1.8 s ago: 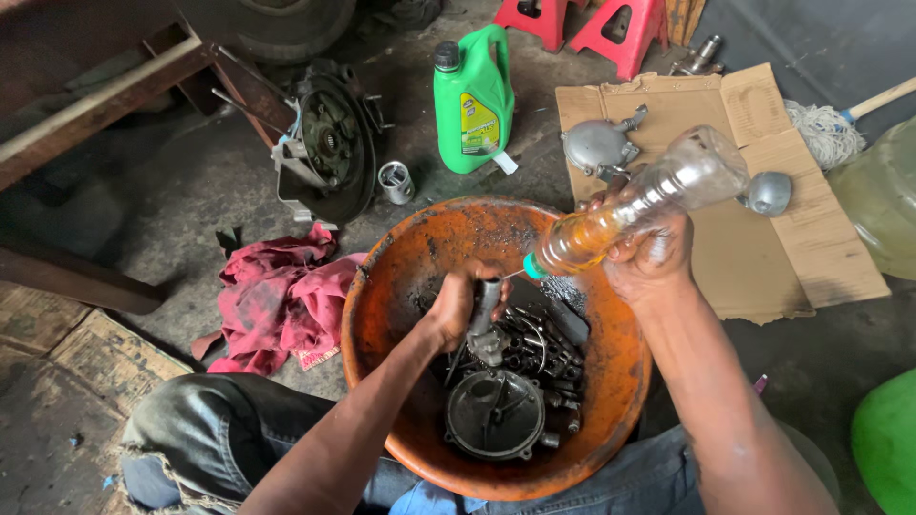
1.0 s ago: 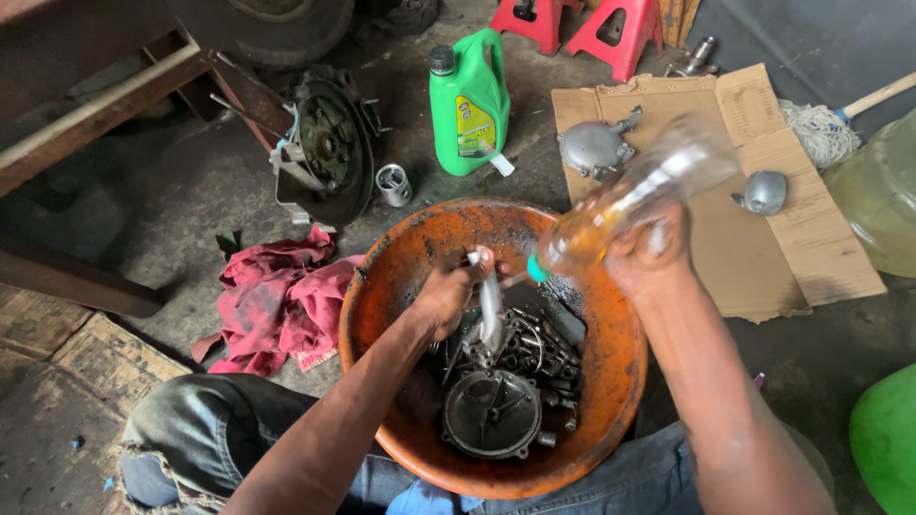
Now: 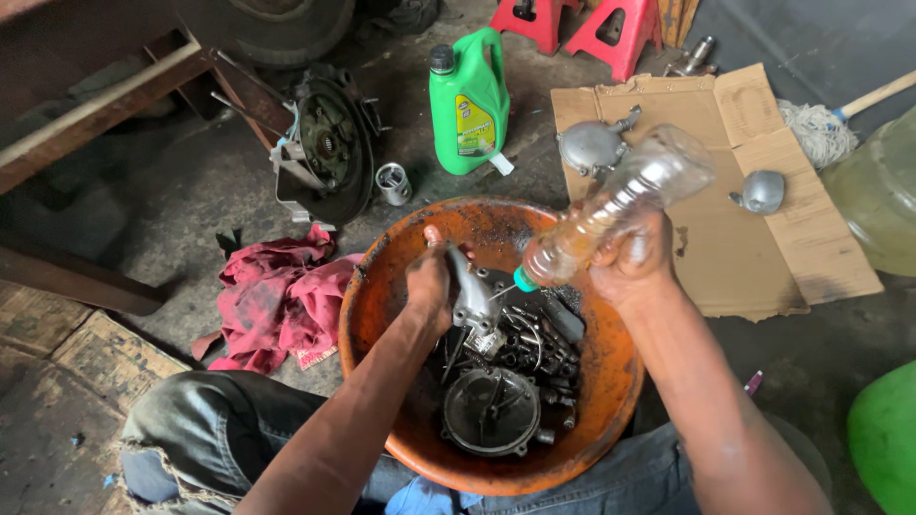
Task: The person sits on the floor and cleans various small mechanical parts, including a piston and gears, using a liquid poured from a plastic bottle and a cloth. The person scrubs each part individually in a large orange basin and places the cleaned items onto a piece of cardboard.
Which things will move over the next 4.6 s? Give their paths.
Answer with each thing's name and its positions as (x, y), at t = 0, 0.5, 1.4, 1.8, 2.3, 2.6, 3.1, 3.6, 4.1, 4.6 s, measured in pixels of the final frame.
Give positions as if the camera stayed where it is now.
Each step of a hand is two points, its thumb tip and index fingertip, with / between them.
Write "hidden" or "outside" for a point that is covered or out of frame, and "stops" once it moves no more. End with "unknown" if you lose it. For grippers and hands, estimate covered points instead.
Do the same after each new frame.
clear plastic bottle with teal cap: (615, 207) (632, 202) (633, 201) (626, 208) (622, 207) (624, 211) (622, 201) (598, 214) (599, 206) (627, 195)
left hand: (433, 232)/(463, 245) (418, 249)/(444, 257) (456, 253)/(482, 272) (461, 255)/(480, 265) (462, 253)/(485, 261) (458, 267)/(493, 271) (462, 255)/(502, 268) (456, 263)/(493, 280) (454, 268)/(487, 287) (484, 255)/(497, 266)
right hand: (590, 211)/(607, 236) (618, 201)/(616, 204) (626, 197)/(624, 193) (621, 192)/(612, 193) (620, 193)/(621, 201) (618, 188)/(612, 196) (605, 196)/(609, 211) (581, 211)/(590, 205) (579, 203)/(594, 229) (653, 193)/(642, 190)

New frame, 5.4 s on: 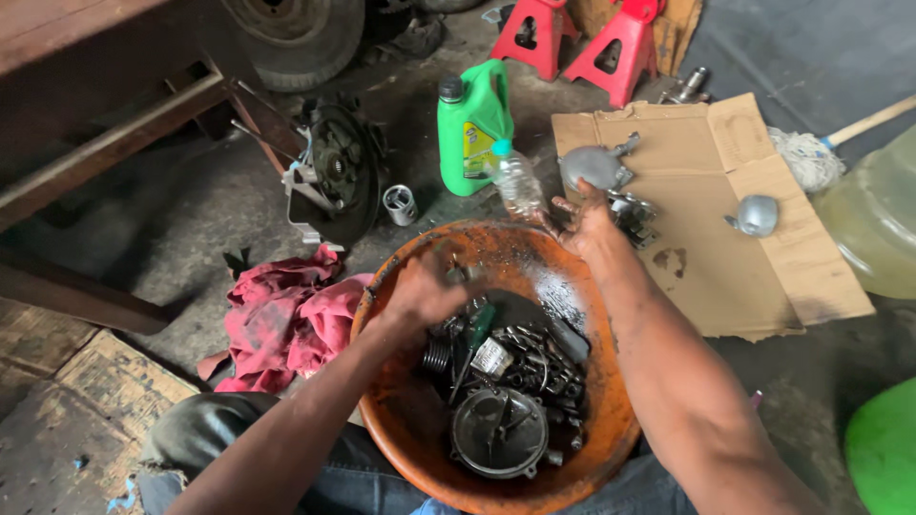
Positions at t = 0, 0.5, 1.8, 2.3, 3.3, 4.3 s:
clear plastic bottle with teal cap: (518, 183) (466, 207) (529, 195) (529, 195) (529, 195) (544, 205)
silver flanged metal pipe fitting: (455, 275) (449, 259) (465, 270) (505, 278) (661, 265) (674, 276)
left hand: (489, 281)/(454, 247) (471, 272)/(453, 236) (470, 316)/(479, 276) (522, 298)/(498, 240) (561, 244)/(578, 237) (400, 214)/(390, 197)
right hand: (583, 179)/(553, 202) (506, 211)/(507, 204) (548, 216)/(565, 180) (657, 233)/(660, 214) (637, 239)/(642, 227) (562, 190)/(550, 199)

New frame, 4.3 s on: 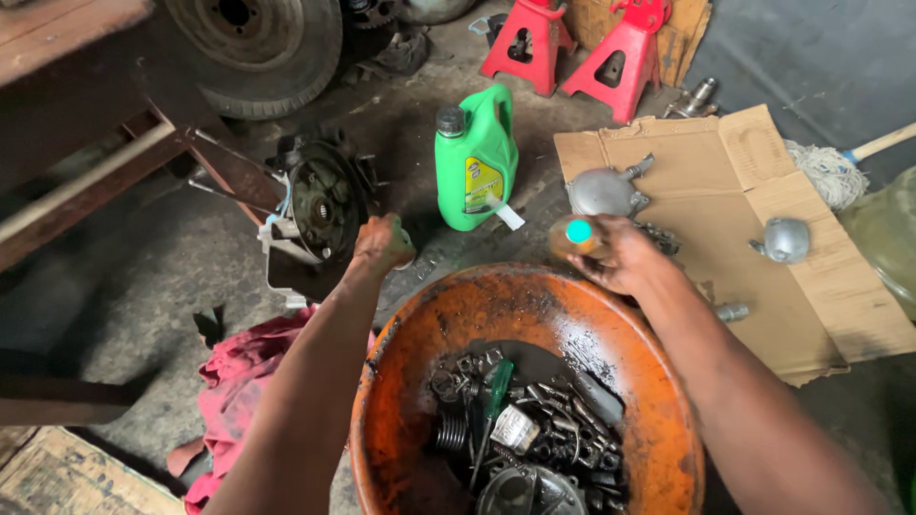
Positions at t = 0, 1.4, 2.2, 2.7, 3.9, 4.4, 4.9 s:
clear plastic bottle with teal cap: (578, 240) (673, 354) (695, 346) (690, 338) (677, 360) stops
silver piston: (402, 255) (493, 388) (498, 391) (497, 390) (471, 398) (474, 398) (464, 393)
left hand: (408, 246)/(395, 226) (480, 364)/(484, 375) (494, 404)/(502, 391) (503, 410)/(488, 374) (452, 360)/(489, 375) (452, 361)/(483, 376) (461, 362)/(480, 373)
right hand: (594, 219)/(579, 228) (642, 358)/(656, 333) (668, 350)/(676, 336) (665, 335)/(675, 320) (661, 331)/(675, 325) stops

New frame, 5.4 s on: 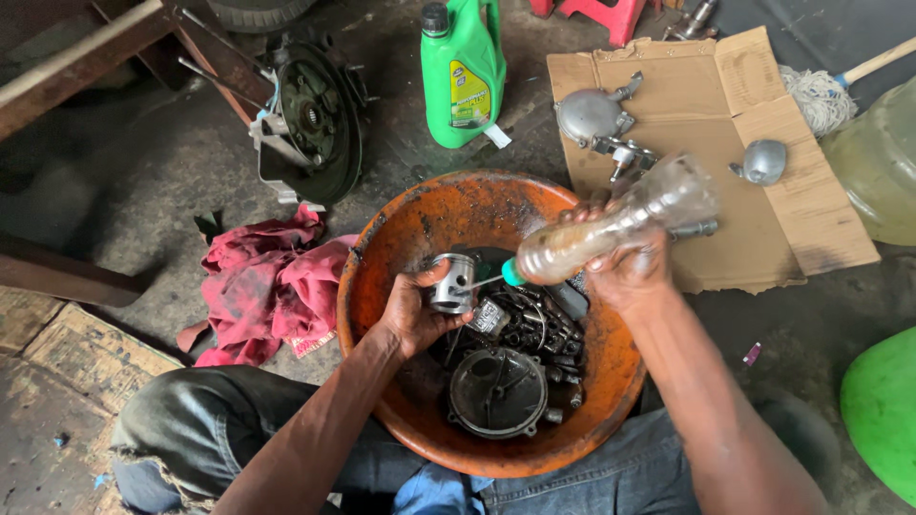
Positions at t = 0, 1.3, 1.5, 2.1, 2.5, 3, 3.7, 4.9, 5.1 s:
clear plastic bottle with teal cap: (613, 223) (600, 220) (603, 221) (615, 213) (614, 214) (599, 222) (617, 218) (627, 212) (628, 213)
silver piston: (451, 283) (449, 275) (455, 282) (458, 302) (454, 313) (456, 313) (449, 309) (457, 300) (461, 297)
left hand: (441, 257)/(465, 267) (423, 253)/(462, 261) (431, 261)/(466, 267) (453, 264)/(473, 283) (446, 271)/(469, 280) (463, 279)/(471, 284) (451, 269)/(471, 290) (456, 301)/(477, 286) (454, 291)/(477, 285)
right hand: (614, 209)/(622, 201) (585, 230)/(602, 215) (591, 229)/(608, 210) (609, 209)/(623, 213) (595, 229)/(611, 213) (592, 243)/(602, 215) (602, 231)/(618, 218) (612, 228)/(628, 200) (620, 224)/(633, 199)

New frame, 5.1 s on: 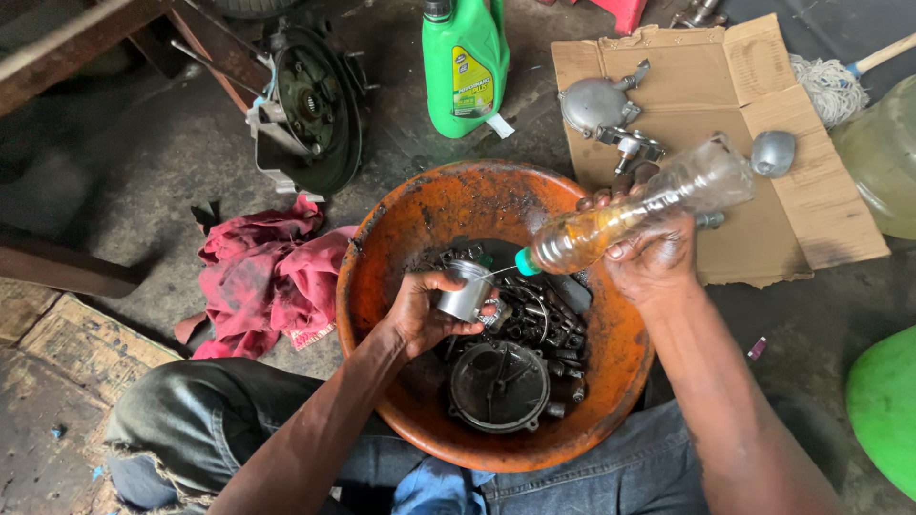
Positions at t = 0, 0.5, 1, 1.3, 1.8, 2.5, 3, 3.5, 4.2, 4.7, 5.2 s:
clear plastic bottle with teal cap: (637, 207) (646, 200) (651, 199) (653, 200) (647, 202) (644, 202) (668, 195) (659, 192) (646, 204) (633, 204) (631, 209)
left hand: (457, 284)/(481, 278) (475, 294)/(480, 271) (470, 283)/(491, 273) (483, 287)/(485, 276) (476, 262)/(488, 292) (471, 259)/(487, 275) (462, 273)/(480, 274) (442, 262)/(481, 268) (454, 276)/(488, 276) (457, 276)/(489, 277) (451, 256)/(486, 269)
right hand: (628, 218)/(642, 193) (630, 220)/(644, 188) (634, 223)/(654, 192) (634, 219)/(656, 192) (632, 216)/(649, 188) (638, 209)/(651, 186) (655, 185)/(662, 185) (655, 178)/(663, 193) (641, 191)/(651, 192) (638, 190)/(641, 192) (624, 193)/(632, 187)

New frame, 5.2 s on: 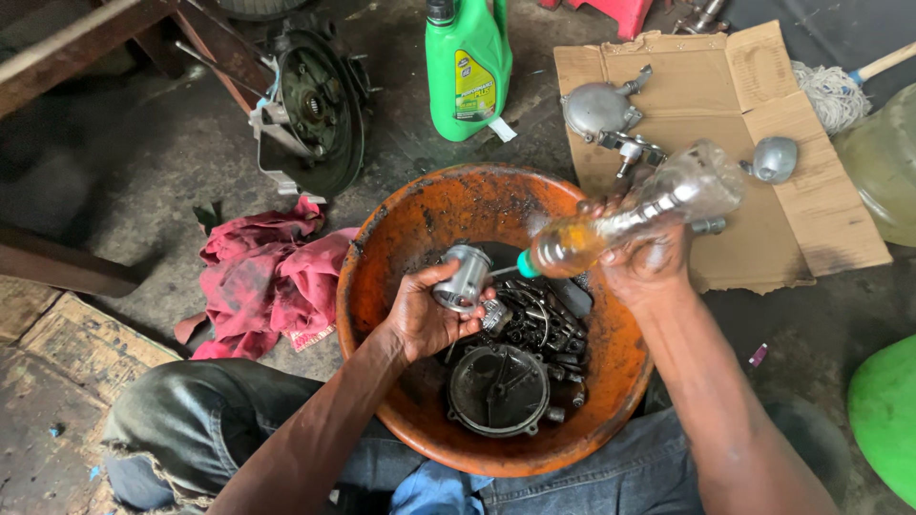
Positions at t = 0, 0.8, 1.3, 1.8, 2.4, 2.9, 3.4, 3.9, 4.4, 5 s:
clear plastic bottle with teal cap: (630, 213) (659, 183) (700, 167) (759, 158) (841, 172) (823, 174) (814, 156) (611, 133) (589, 142) (582, 142)
silver piston: (462, 279) (481, 266) (489, 228) (481, 236) (675, 164) (698, 183) (707, 190) stops
black ribbed cylindrical part: hidden (437, 316) (437, 316) (437, 316) (437, 316) (437, 316) (437, 316) (437, 316) (436, 292) (434, 259)
left hand: (450, 260)/(485, 272) (501, 281)/(483, 252) (510, 266)/(479, 225) (498, 270)/(485, 228) (681, 200)/(660, 160) (708, 210)/(685, 168) (664, 197)/(658, 195) (450, 256)/(457, 242) (425, 328)/(452, 281) (429, 241)/(443, 246)
right hand: (623, 197)/(631, 191) (648, 191)/(650, 187) (733, 169)/(715, 173) (797, 154)/(762, 156) (851, 180)/(813, 179) (832, 184)/(791, 185) (833, 164)/(773, 181) (645, 108)/(600, 130) (625, 119)/(596, 148) (488, 319)/(494, 285)

